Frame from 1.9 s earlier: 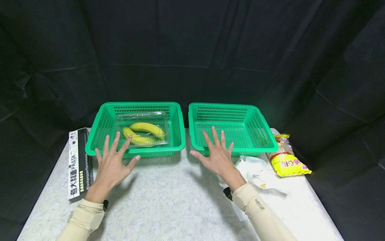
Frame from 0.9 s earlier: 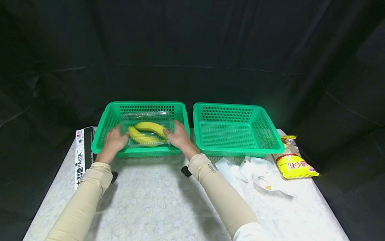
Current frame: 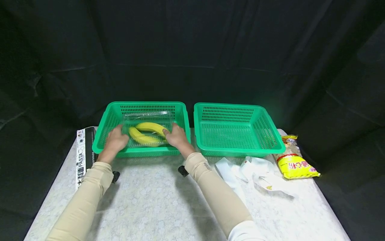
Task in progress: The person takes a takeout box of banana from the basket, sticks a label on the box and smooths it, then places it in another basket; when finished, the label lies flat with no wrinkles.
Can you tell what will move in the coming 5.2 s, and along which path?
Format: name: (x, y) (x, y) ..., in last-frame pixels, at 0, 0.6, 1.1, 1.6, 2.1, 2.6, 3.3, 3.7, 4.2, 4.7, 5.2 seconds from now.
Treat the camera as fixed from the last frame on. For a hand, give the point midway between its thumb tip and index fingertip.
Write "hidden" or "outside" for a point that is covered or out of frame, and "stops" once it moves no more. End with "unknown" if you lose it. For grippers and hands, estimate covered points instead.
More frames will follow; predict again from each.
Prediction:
clear plastic box of bananas: (148, 130) (155, 124) (168, 161) (176, 183) (179, 178) stops
left hand: (133, 128) (136, 127) (143, 167) (156, 179) (163, 173) (163, 173) (155, 171) (212, 205) (247, 221) (246, 211) (248, 221)
right hand: (177, 125) (191, 123) (208, 162) (213, 183) (216, 177) (216, 178) (229, 178) (234, 182) stops

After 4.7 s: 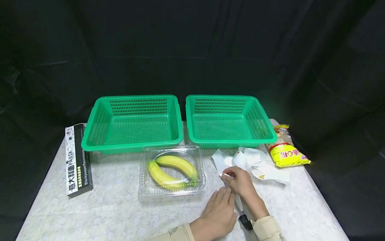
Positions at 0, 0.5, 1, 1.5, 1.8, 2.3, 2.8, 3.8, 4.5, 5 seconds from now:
white label sticker with banana picture: (226, 175) (226, 175) (226, 169) (208, 175) (194, 180) (191, 184) (190, 188) (189, 185) (188, 189) (189, 183)
left hand: (239, 200) (242, 209) (242, 208) (211, 175) (201, 178) (196, 183) (198, 189) (201, 194) (199, 192) (195, 188)
right hand: (228, 172) (229, 171) (228, 167) (214, 173) (201, 176) (196, 176) (196, 177) (193, 175) (188, 175) (194, 173)

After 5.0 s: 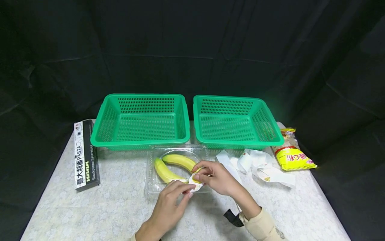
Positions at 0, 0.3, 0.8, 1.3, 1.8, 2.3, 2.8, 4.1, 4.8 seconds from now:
white label sticker with banana picture: (196, 182) (192, 180) (185, 162) (181, 161) (180, 161) (180, 162) stops
left hand: (201, 187) (199, 186) (194, 171) (194, 168) (193, 168) (197, 173) (197, 174) (188, 160) (182, 157)
right hand: (200, 172) (196, 171) (190, 155) (187, 153) (186, 154) (187, 154) (193, 154) (192, 175) (206, 168)

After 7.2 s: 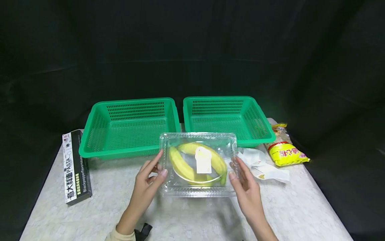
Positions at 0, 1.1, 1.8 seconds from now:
clear plastic box of bananas: (198, 164) (221, 119) (221, 125)
white label sticker with banana picture: (203, 160) (225, 114) (225, 120)
left hand: (173, 158) (207, 118) (210, 121)
right hand: (239, 161) (250, 114) (250, 119)

